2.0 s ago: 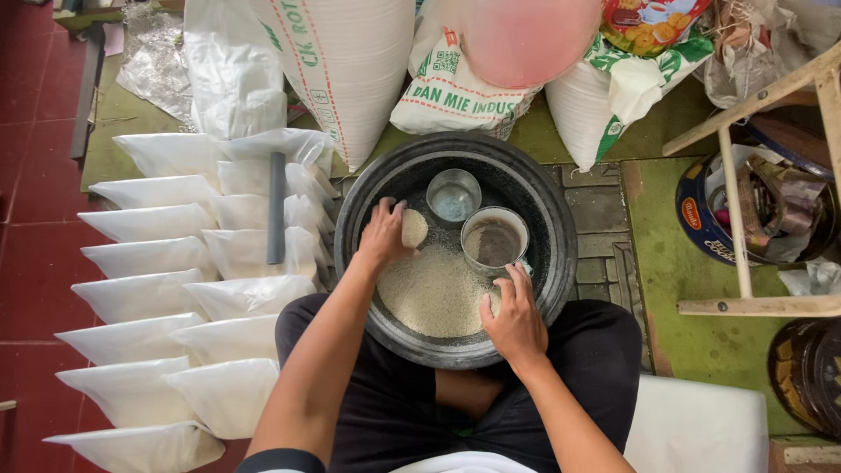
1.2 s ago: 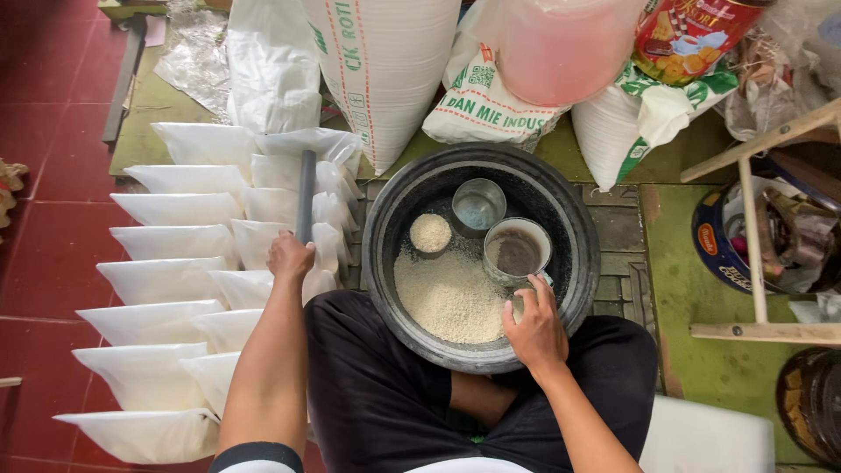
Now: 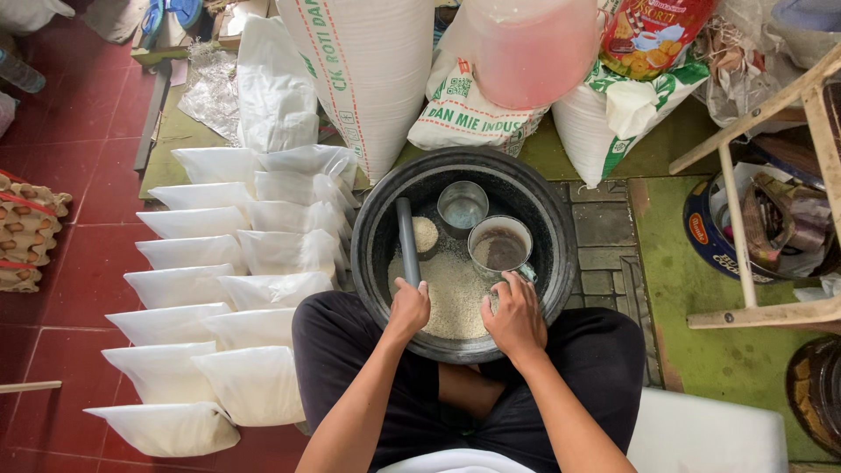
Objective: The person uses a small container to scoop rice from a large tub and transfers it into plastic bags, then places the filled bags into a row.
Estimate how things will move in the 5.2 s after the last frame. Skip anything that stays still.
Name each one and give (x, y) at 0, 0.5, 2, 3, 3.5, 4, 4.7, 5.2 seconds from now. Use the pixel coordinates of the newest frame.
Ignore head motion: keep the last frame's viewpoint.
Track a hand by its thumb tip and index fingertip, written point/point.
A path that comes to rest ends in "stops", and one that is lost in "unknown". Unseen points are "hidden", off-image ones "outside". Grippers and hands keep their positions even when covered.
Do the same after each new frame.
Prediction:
gray plastic pipe: (407, 246) (409, 242) (424, 242) (280, 203) (303, 204) (298, 213) stops
left hand: (423, 283)/(405, 286) (427, 276)/(398, 266) (438, 284)/(415, 252) (296, 231)/(281, 233) (309, 231)/(292, 224) (374, 219)/(352, 198) (375, 214)/(358, 195) (377, 218)/(360, 199)
right hand: (488, 300)/(495, 294) (487, 301)/(493, 295) (484, 300)/(492, 294) (487, 301)/(494, 296) (481, 300)/(485, 291) (401, 254)/(443, 225) (401, 255)/(429, 222) (407, 237)/(443, 207)

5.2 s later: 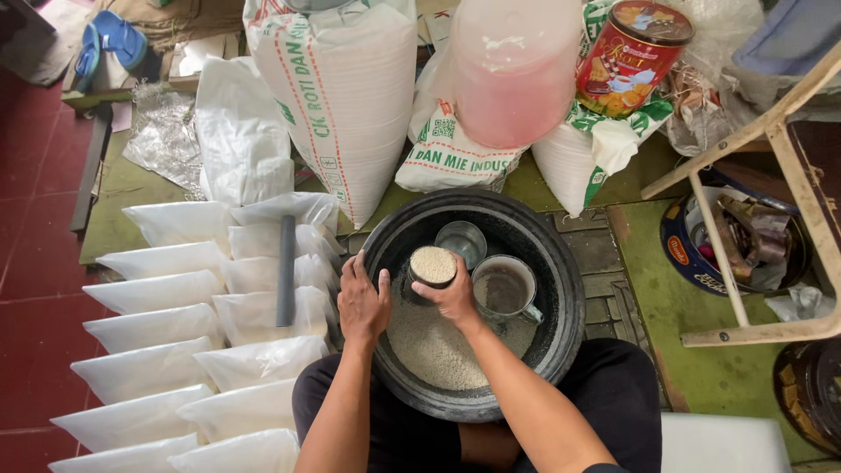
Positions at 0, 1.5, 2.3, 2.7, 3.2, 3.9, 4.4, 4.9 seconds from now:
small metal measuring cup: (432, 268) (436, 251) (448, 240) (419, 271) (413, 276) stops
left hand: (383, 271)/(360, 251) (384, 270)/(359, 249) (381, 269)/(358, 250) (379, 269)/(357, 249) (376, 266)/(357, 246) (385, 272)/(361, 253) (397, 284)/(394, 267) (435, 317)/(415, 313)
right hand: (412, 287)/(445, 251) (449, 230)/(446, 246) (477, 223)/(454, 242) (397, 291)/(436, 251) (419, 321)/(420, 289) (491, 311)/(509, 319) (502, 338)/(519, 333) (486, 341)/(500, 279)

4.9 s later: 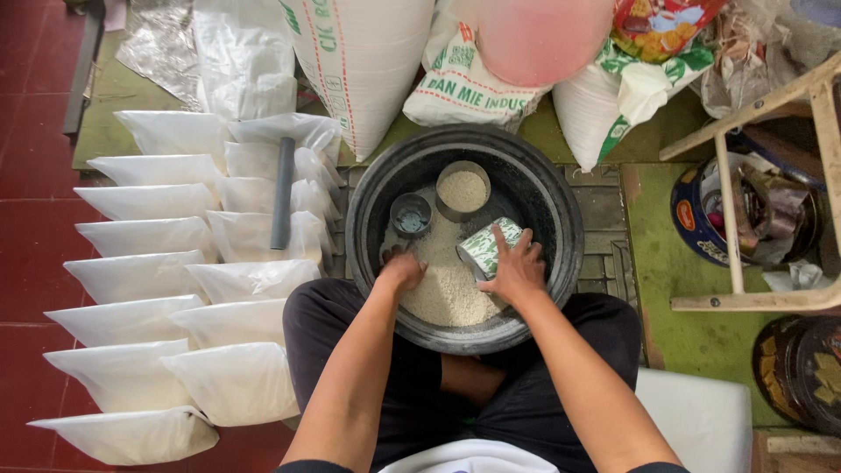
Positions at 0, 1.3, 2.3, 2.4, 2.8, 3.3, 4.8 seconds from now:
small metal measuring cup: (410, 215) (410, 215) (409, 218) (409, 227) (414, 248) (422, 265) (421, 267)
green and white enamel mug: (489, 248) (458, 283) (471, 278) (476, 278) (471, 273) (483, 264) (440, 212)
left hand: (429, 260)/(410, 256) (419, 247)/(427, 280) (402, 252)/(411, 241) (407, 251)/(410, 247) (414, 266)/(414, 270) (411, 279)/(414, 238) (415, 285)/(412, 254)
right hand: (477, 288)/(499, 228) (443, 321)/(462, 264) (484, 280)/(501, 285) (492, 276)/(511, 298) (479, 279)/(497, 304) (488, 276)/(526, 301) (446, 266)/(474, 257)

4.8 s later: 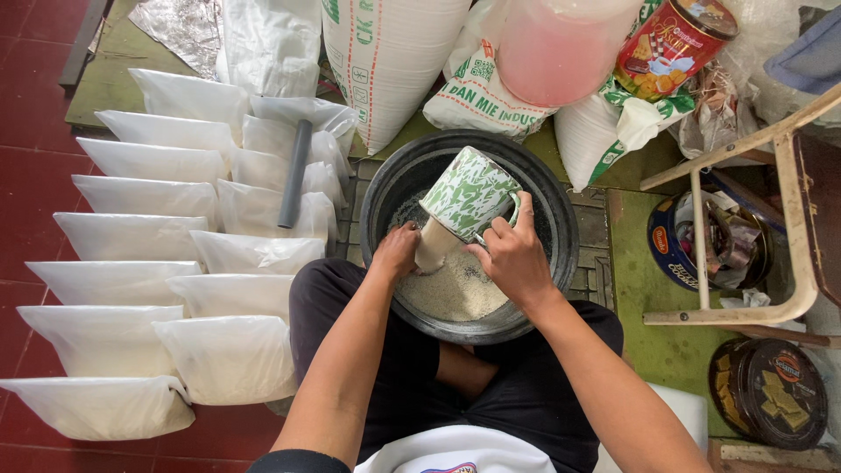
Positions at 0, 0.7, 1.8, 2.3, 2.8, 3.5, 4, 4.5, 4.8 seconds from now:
green and white enamel mug: (469, 194) (496, 194) (490, 271) (502, 272) (467, 230) (487, 186) (590, 191) (620, 233) (605, 234)
left hand: (416, 274)/(416, 245) (411, 268)/(418, 241) (446, 296)/(441, 297) (451, 270)/(459, 263) (413, 250)/(424, 226) (408, 251)/(420, 232) (418, 227)/(410, 235) (408, 226)/(411, 214) (382, 198)/(381, 187)
right hand: (465, 247)/(493, 241) (490, 243)/(514, 246) (480, 304)/(500, 295) (499, 296)/(521, 292) (469, 276)/(489, 264) (481, 243)/(514, 244) (619, 210)/(607, 215) (619, 247)/(609, 253) (605, 249)/(604, 255)

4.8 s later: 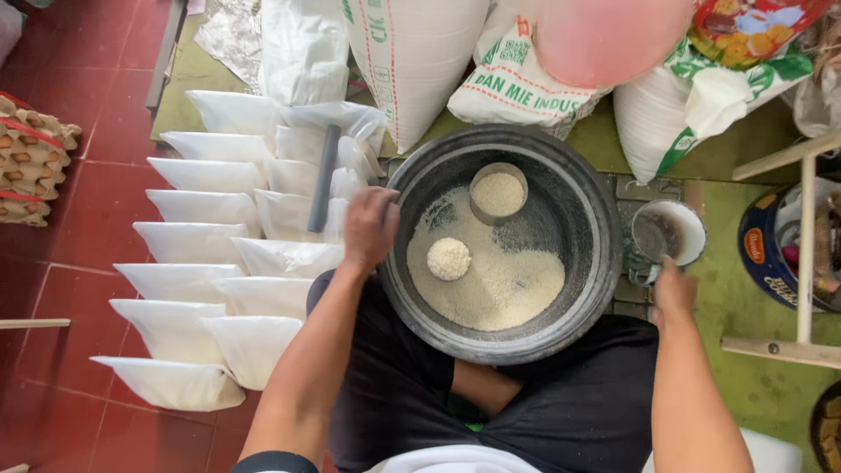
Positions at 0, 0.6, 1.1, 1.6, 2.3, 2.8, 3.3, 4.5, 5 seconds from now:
gray plastic pipe: (323, 179) (322, 162) (468, 253) (472, 288) (471, 265) (476, 257) (321, 139) (308, 178) (308, 178)
small metal measuring cup: (448, 259) (448, 259) (448, 259) (448, 259) (448, 259) (448, 259) (448, 259) (446, 255) (489, 240)
left hand: (391, 204)/(390, 192) (328, 201)/(305, 199) (422, 260)/(418, 237) (434, 282)/(422, 264) (426, 258)/(430, 225) (434, 256)/(431, 237) (329, 188)/(314, 188) (397, 196)/(375, 177) (399, 196)/(376, 178)
right hand: (663, 255)/(664, 261) (560, 256)/(571, 249) (503, 305)/(540, 246) (513, 321)/(514, 303) (514, 300)/(518, 286) (516, 282)/(519, 264) (526, 276)/(537, 264) (433, 281)/(451, 233) (466, 260)/(500, 205)

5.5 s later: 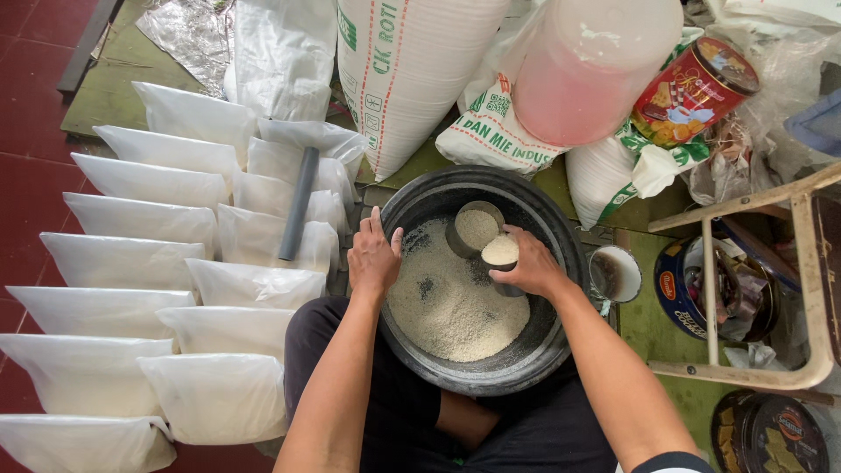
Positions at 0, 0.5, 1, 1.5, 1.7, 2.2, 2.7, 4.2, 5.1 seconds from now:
small metal measuring cup: (501, 256) (505, 250) (505, 258) (503, 257) (503, 257) (516, 251) (504, 235) (519, 235) (423, 241)
right hand: (490, 272)/(505, 224) (488, 259)/(507, 210) (481, 251)/(492, 227) (475, 247)/(491, 226) (476, 248)/(490, 229) (499, 258)/(501, 233) (501, 249)/(502, 229) (518, 254)/(519, 214) (417, 262)/(426, 218)

